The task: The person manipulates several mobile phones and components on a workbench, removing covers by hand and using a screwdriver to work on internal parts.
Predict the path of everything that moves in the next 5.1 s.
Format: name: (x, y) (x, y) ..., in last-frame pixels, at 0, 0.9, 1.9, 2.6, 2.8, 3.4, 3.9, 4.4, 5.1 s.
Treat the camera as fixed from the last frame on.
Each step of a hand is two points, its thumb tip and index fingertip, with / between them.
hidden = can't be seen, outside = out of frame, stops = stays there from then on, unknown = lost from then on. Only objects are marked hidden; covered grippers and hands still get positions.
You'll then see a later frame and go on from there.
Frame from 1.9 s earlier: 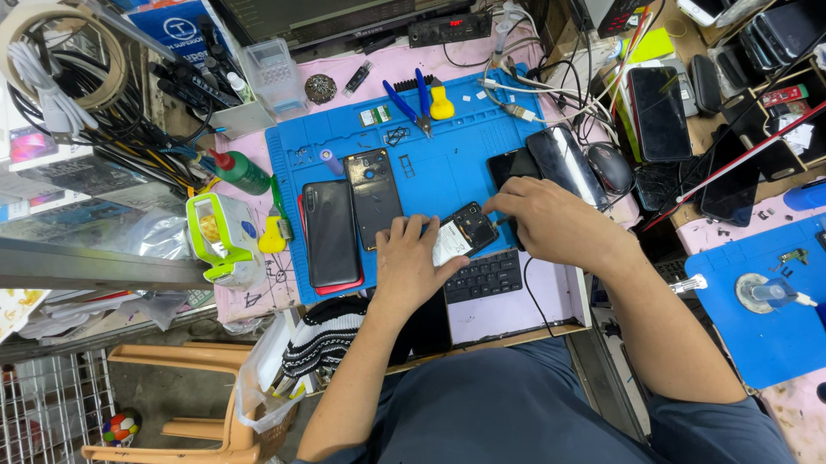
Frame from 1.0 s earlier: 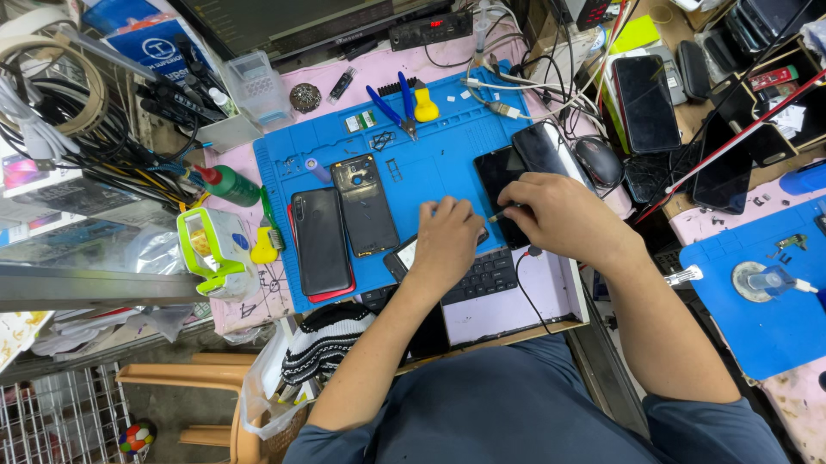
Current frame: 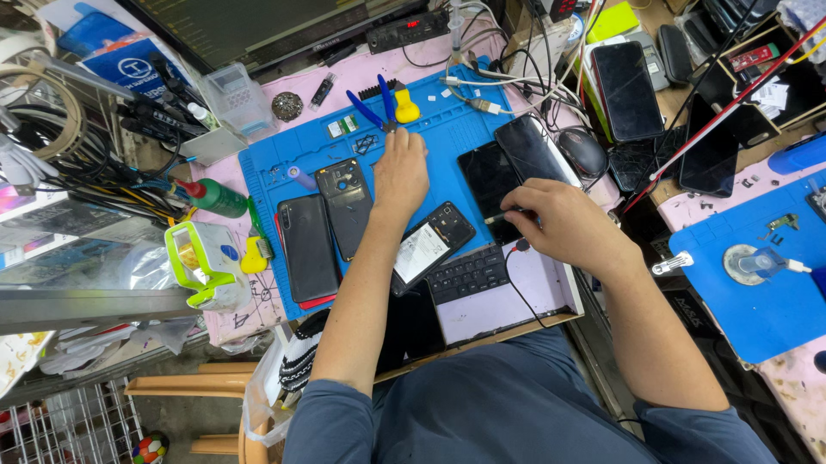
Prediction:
small precision screwdriver: (506, 215) (474, 215) (457, 213) (462, 211) (459, 213) (460, 212) (467, 205) (466, 210) (495, 199)
left hand: (424, 152)/(417, 151) (443, 267)/(411, 229) (445, 265)/(410, 227) (445, 265)/(410, 227) (445, 266)/(410, 227) (445, 266)/(411, 227) (444, 265)/(410, 227) (444, 234)/(437, 209) (413, 158)/(420, 145)
right hand: (509, 219)/(506, 208) (476, 219)/(477, 211) (463, 215)/(460, 214) (456, 222)/(463, 197) (450, 204)/(459, 197) (467, 213)/(441, 200) (462, 214)/(458, 196) (475, 211)/(466, 206) (498, 203)/(494, 194)

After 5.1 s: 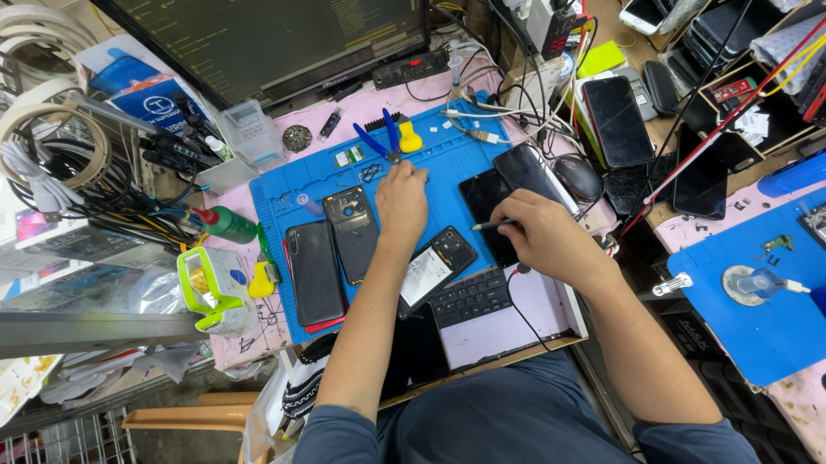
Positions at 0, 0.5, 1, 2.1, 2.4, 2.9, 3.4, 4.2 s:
small precision screwdriver: (497, 224) (479, 227) (465, 230) (453, 233) (453, 232) (454, 230) (455, 229) (450, 234)
left hand: (417, 186)/(425, 174) (443, 277)/(417, 243) (446, 304)/(413, 257) stops
right hand: (500, 229)/(496, 220) (484, 229)/(482, 222) (469, 232)/(470, 227) (457, 224)/(464, 219) (451, 230)/(470, 220) (453, 228)/(459, 216) (451, 225)/(458, 215) (452, 235)/(456, 225)

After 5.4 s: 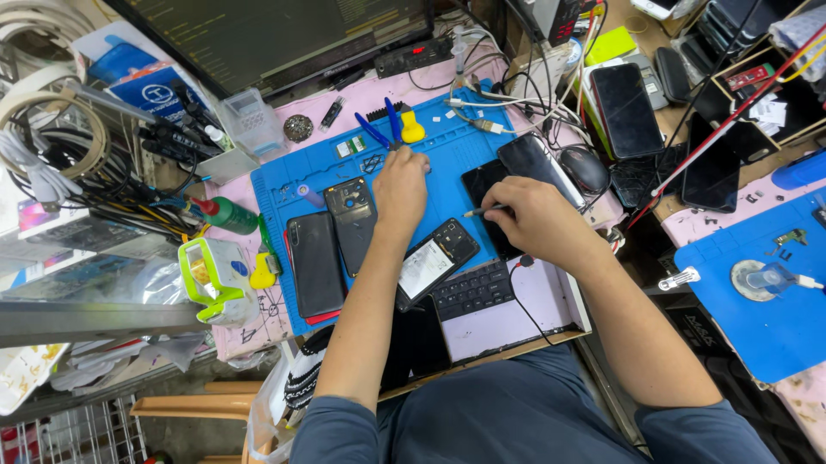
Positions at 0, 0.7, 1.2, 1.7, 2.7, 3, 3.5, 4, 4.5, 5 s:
small precision screwdriver: (485, 210) (459, 217) (458, 216) (445, 224) (446, 221) (447, 222) (461, 215) (501, 204) (498, 213) (450, 223)
left hand: (426, 170)/(426, 167) (451, 294)/(416, 242) (450, 295)/(418, 244) (451, 295)/(417, 244) (450, 296)/(417, 244) (451, 296)/(418, 244) (445, 268)/(418, 230) (434, 188)/(432, 187) (413, 188)/(416, 183) (435, 271)/(430, 234)
right hand: (489, 215)/(489, 207) (458, 222)/(464, 217) (458, 223)/(464, 216) (444, 221)/(469, 211) (446, 218)/(425, 202) (444, 221)/(444, 206) (465, 218)/(454, 208) (510, 210)/(508, 201) (503, 219)/(502, 210) (453, 229)/(452, 223)

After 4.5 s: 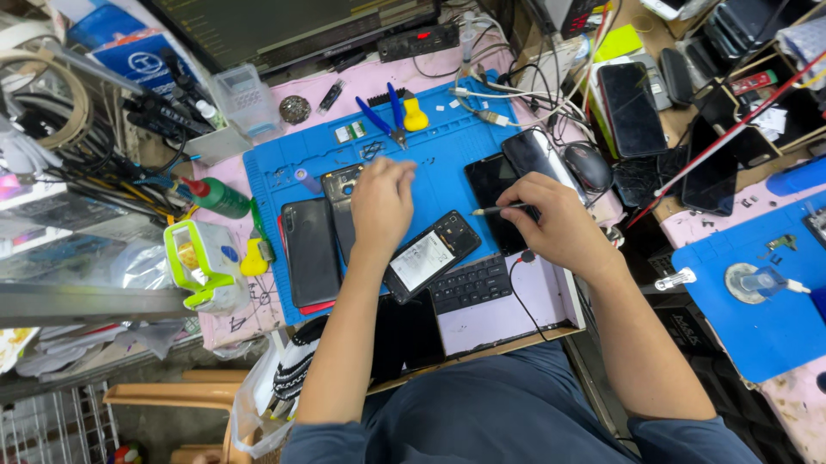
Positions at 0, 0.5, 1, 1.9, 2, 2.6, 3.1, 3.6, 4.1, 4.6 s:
small precision screwdriver: (499, 209) (451, 217) (439, 225) (435, 229) (435, 226) hidden hidden (430, 225) (428, 228) (447, 220)
left hand: (413, 180)/(416, 176) (433, 266)/(429, 227) (435, 265)/(430, 229) (436, 266)/(428, 230) (437, 266)/(428, 230) (438, 267)/(429, 230) (437, 267)/(428, 231) (435, 267)/(426, 231) (433, 266)/(425, 229) (429, 238)/(426, 231)
right hand: (505, 215)/(504, 206) (453, 223)/(453, 217) (446, 226)/(444, 224) (439, 230)/(463, 220) (441, 224)/(452, 219) (434, 229)/(423, 221) (429, 226)/(430, 224) (436, 233)/(417, 215) (430, 228)/(434, 217) (452, 227)/(453, 217)

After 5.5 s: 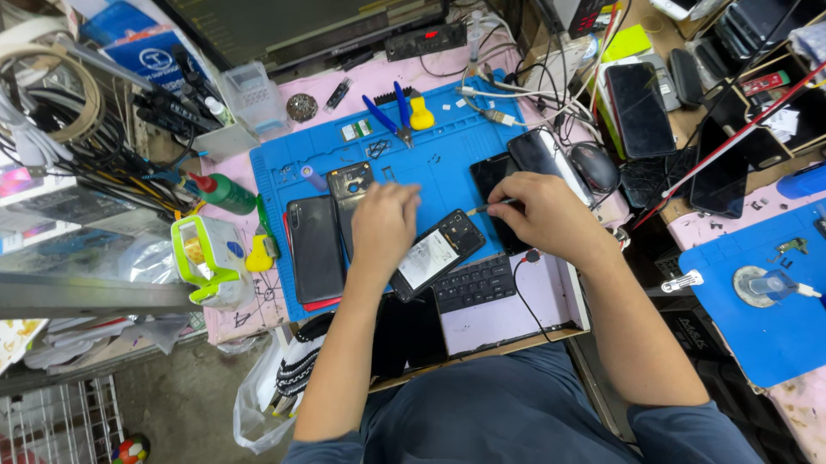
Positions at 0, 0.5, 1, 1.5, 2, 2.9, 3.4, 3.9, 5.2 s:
small precision screwdriver: (490, 206) (475, 213) (467, 224) (455, 227) (444, 229) (425, 233) (437, 232) (467, 225) hidden
left hand: (417, 201)/(419, 190) (435, 256)/(428, 233) (436, 255)/(430, 232) (436, 256)/(429, 232) (434, 257)/(427, 233) (431, 259)/(423, 235) (427, 253)/(426, 234) (444, 246)/(441, 240) (447, 234)/(446, 231)
right hand: (491, 213)/(494, 203) (467, 221)/(471, 216) (464, 228)/(470, 222) (457, 230)/(463, 224) (451, 229)/(458, 232) (439, 234)/(439, 219) (445, 239)/(447, 233) (469, 230)/(468, 223) (460, 226)/(482, 219)

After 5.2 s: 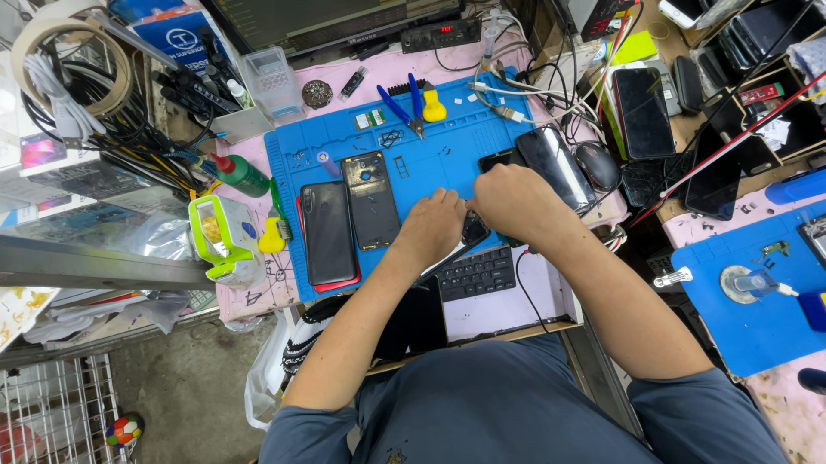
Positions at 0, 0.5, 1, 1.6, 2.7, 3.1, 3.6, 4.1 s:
small precision screwdriver: hidden hidden hidden hidden (464, 205) (471, 206) (497, 194) (517, 194)
small black phone component: hidden hidden hidden hidden hidden hidden (453, 199) (454, 153)
left hand: (456, 219)/(455, 216) (448, 215)/(442, 210) (455, 227)/(455, 226) (450, 222)/(451, 217) (457, 229)/(455, 225) (452, 224)/(450, 223) (447, 196)/(442, 195) (447, 148)/(445, 149)
right hand: (472, 210)/(494, 204) (465, 206)/(476, 199) (466, 206)/(470, 194) (461, 212)/(467, 186) (470, 206)/(467, 191) (477, 213)/(471, 201) (497, 201)/(496, 190) (518, 200)/(517, 187)

